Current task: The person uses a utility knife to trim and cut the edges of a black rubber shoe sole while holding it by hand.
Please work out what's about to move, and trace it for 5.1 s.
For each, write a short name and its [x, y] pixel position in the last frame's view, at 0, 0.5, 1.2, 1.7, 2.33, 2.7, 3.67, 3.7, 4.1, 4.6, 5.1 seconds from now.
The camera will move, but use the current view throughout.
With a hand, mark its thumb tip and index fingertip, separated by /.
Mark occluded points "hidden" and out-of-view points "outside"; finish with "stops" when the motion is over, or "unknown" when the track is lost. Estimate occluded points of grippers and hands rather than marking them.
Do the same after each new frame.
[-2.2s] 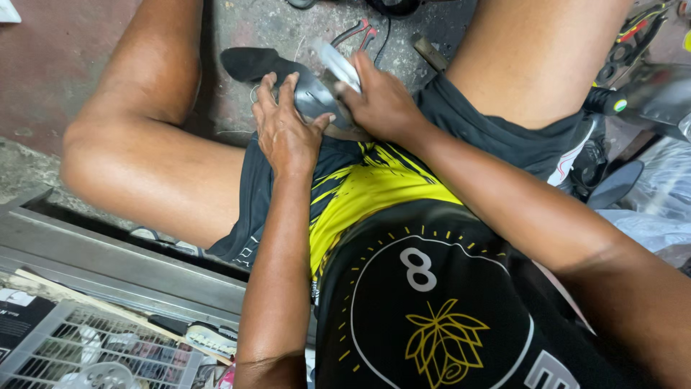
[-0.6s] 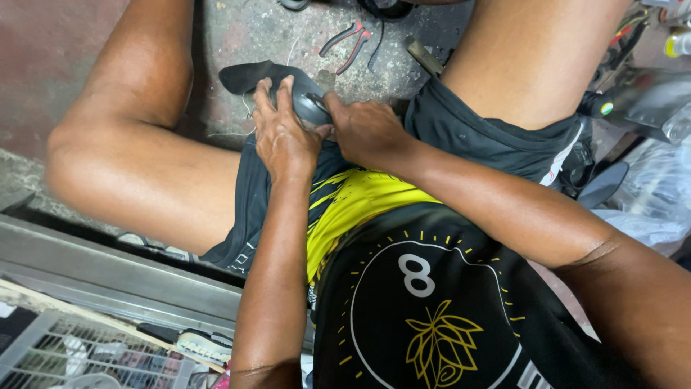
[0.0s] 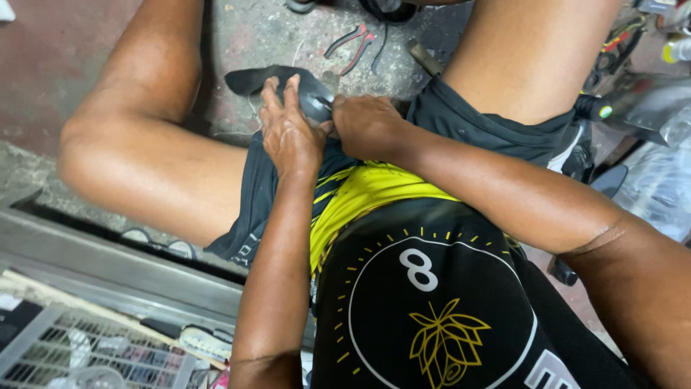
black rubber sole piece: [303, 83] [304, 77] [302, 77] [301, 80] [301, 73] [301, 76] [302, 74] [300, 72] [292, 76] [312, 41] [358, 5]
silver utility knife: [329, 106] [333, 93] [323, 97] [332, 99] [329, 96] [333, 98] [343, 86] [346, 78] [323, 44] [389, 21] [440, 4]
left hand: [330, 127]/[294, 75] [332, 128]/[297, 72] [324, 122]/[298, 68] [326, 124]/[294, 68] [325, 119]/[294, 64] [327, 120]/[296, 65] [329, 118]/[284, 58] [329, 117]/[279, 57] [332, 117]/[255, 51] [343, 97]/[304, 44] [378, 81]/[355, 35]
right hand: [346, 132]/[348, 110] [347, 100]/[350, 97] [338, 118]/[337, 99] [344, 109]/[343, 99] [349, 115]/[346, 99] [355, 115]/[348, 96] [348, 99]/[354, 89] [344, 96]/[351, 84] [314, 83]/[317, 61] [360, 85]/[371, 53] [401, 84]/[412, 30]

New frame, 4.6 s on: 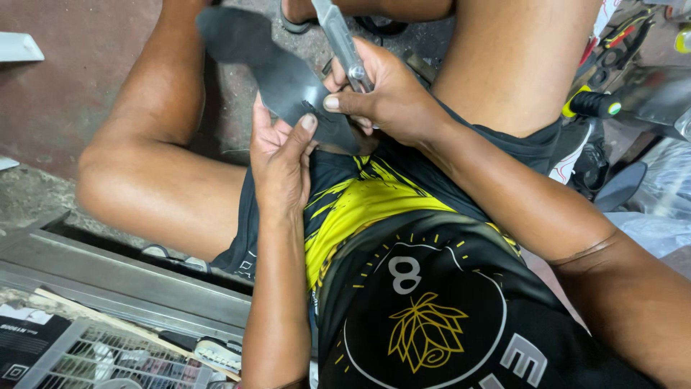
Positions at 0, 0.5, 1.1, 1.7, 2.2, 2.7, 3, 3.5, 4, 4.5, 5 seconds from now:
black rubber sole piece: [281, 73] [304, 43] [339, 21] [295, 75] [277, 106] stops
silver utility knife: [344, 49] [375, 33] [427, 17] [348, 80] [323, 125] [320, 128] [321, 127] [317, 128] [317, 129] [325, 128] [329, 85]
left hand: [314, 118]/[279, 75] [331, 104]/[311, 66] [350, 106]/[356, 52] [302, 116]/[307, 95] [290, 120]/[287, 121] [293, 122]/[279, 124] [295, 123]/[278, 129] [299, 123]/[282, 137] [297, 123]/[281, 132] [297, 119]/[282, 128] [291, 126]/[282, 124]
right hand: [326, 107]/[334, 77] [350, 105]/[357, 57] [384, 95]/[404, 53] [340, 129]/[347, 100] [329, 138]/[339, 131] [328, 138]/[337, 132] [329, 139]/[338, 132] [336, 142]/[337, 132] [339, 147]/[338, 128] [347, 144]/[343, 128] [317, 121]/[324, 104]

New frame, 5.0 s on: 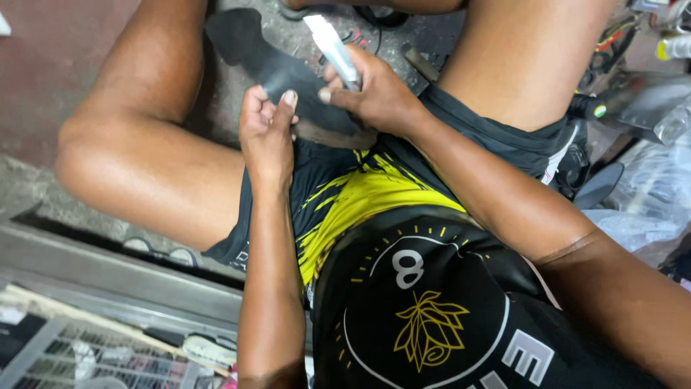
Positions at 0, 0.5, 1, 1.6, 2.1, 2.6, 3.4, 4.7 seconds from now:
black rubber sole piece: [281, 73] [300, 68] [329, 40] [351, 30] [326, 36] [313, 66] [260, 80] [269, 82]
silver utility knife: [338, 56] [349, 39] [406, 43] [440, 21] [416, 46] [360, 60] [323, 115] [329, 114]
left hand: [292, 99]/[282, 97] [318, 111]/[306, 63] [367, 113]/[351, 58] [372, 94]/[375, 27] [363, 106]/[363, 66] [311, 106]/[327, 72] [285, 103]/[281, 104] [290, 99]/[281, 115]
right hand: [322, 94]/[331, 76] [336, 94]/[338, 74] [380, 100]/[389, 73] [406, 85]/[409, 53] [393, 111]/[392, 52] [354, 117]/[351, 77] [332, 130]/[338, 121] [336, 127]/[342, 117]

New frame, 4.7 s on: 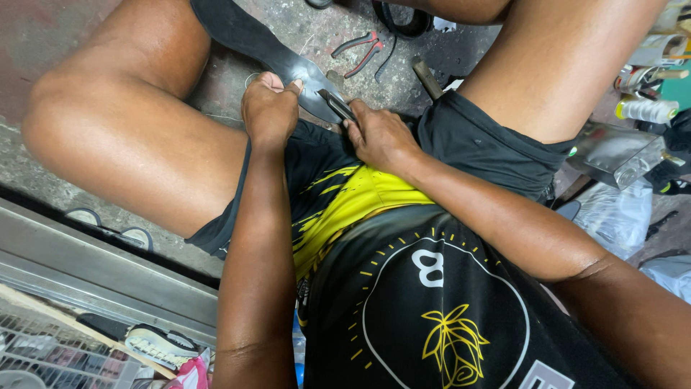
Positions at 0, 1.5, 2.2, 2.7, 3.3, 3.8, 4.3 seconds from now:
left hand: [298, 83]/[285, 98] [314, 85]/[291, 91] [316, 86]/[292, 91] [312, 88]/[288, 91] [306, 87]/[281, 97] [307, 84]/[284, 95] [308, 79]/[284, 90]
right hand: [346, 122]/[352, 114] [353, 127]/[359, 118] [347, 129]/[358, 124] [350, 136]/[359, 121] [350, 133]/[360, 126] [342, 130]/[353, 122] [345, 123]/[349, 117]

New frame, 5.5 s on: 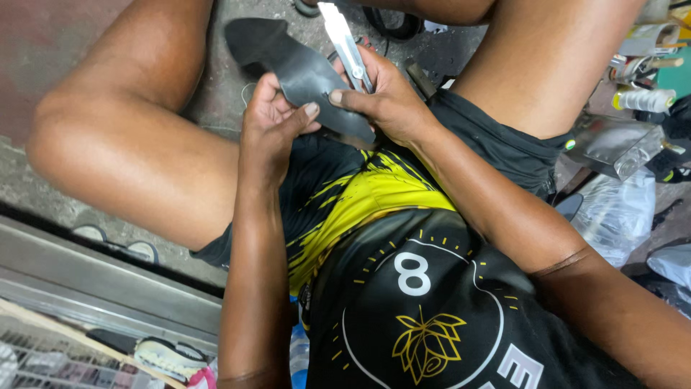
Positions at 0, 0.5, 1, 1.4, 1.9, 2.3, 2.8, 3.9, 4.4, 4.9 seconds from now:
black rubber sole piece: [299, 72] [296, 62] [354, 13] [349, 3] [289, 64] [266, 57] [266, 54] [267, 66] [274, 70] [273, 69]
silver utility knife: [347, 50] [355, 48] outside outside [347, 42] [352, 106] [347, 107] [320, 111] [319, 113] [320, 117]
left hand: [314, 107]/[298, 85] [321, 118]/[304, 81] [383, 118]/[353, 35] [373, 108]/[336, 16] [309, 107]/[290, 74] [304, 104]/[282, 76] [301, 101]/[280, 75] [297, 109]/[278, 109] [296, 104]/[286, 116] [296, 102]/[289, 110]
right hand: [331, 100]/[334, 80] [347, 109]/[327, 57] [413, 84]/[413, 23] [411, 73]/[402, 27] [329, 75]/[332, 64] [365, 125]/[373, 117] [357, 128]/[367, 116] [332, 128]/[336, 112] [337, 139]/[337, 115] [341, 147]/[344, 124]

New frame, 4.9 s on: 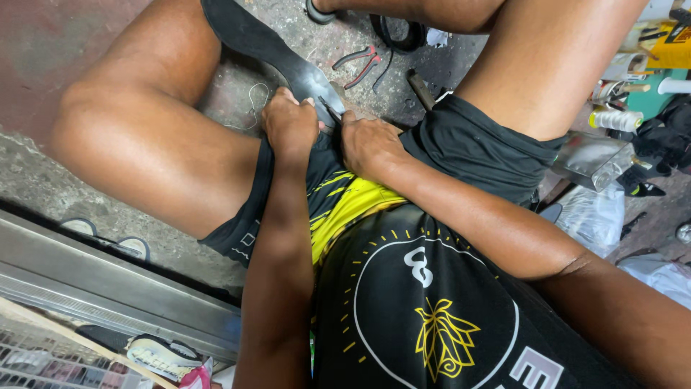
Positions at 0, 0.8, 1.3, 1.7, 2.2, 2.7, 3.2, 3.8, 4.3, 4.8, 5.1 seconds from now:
black rubber sole piece: [289, 63] [297, 66] [295, 58] [303, 53] [345, 49] [498, 1] outside outside outside outside [596, 7]
silver utility knife: [333, 113] [337, 106] [333, 107] [344, 111] [419, 54] [552, 54] [627, 36] [584, 40] [592, 31] [585, 41] [597, 43]
left hand: [310, 97]/[302, 105] [320, 91]/[293, 94] [317, 84]/[292, 87] [316, 75]/[294, 81] [357, 98]/[347, 77] [471, 93]/[458, 51] [517, 85]/[512, 53] [529, 89]/[526, 55] [547, 75]/[553, 37] [539, 57]/[552, 38] [568, 69]/[575, 32]
right hand: [351, 145]/[355, 122] [348, 128]/[354, 121] [345, 140]/[353, 114] [356, 126]/[360, 117] [380, 104]/[398, 81] [535, 107]/[517, 69] [571, 87]/[579, 67] [542, 78]/[546, 56] [558, 77]/[554, 52] [548, 73]/[556, 45] [570, 72]/[567, 29]

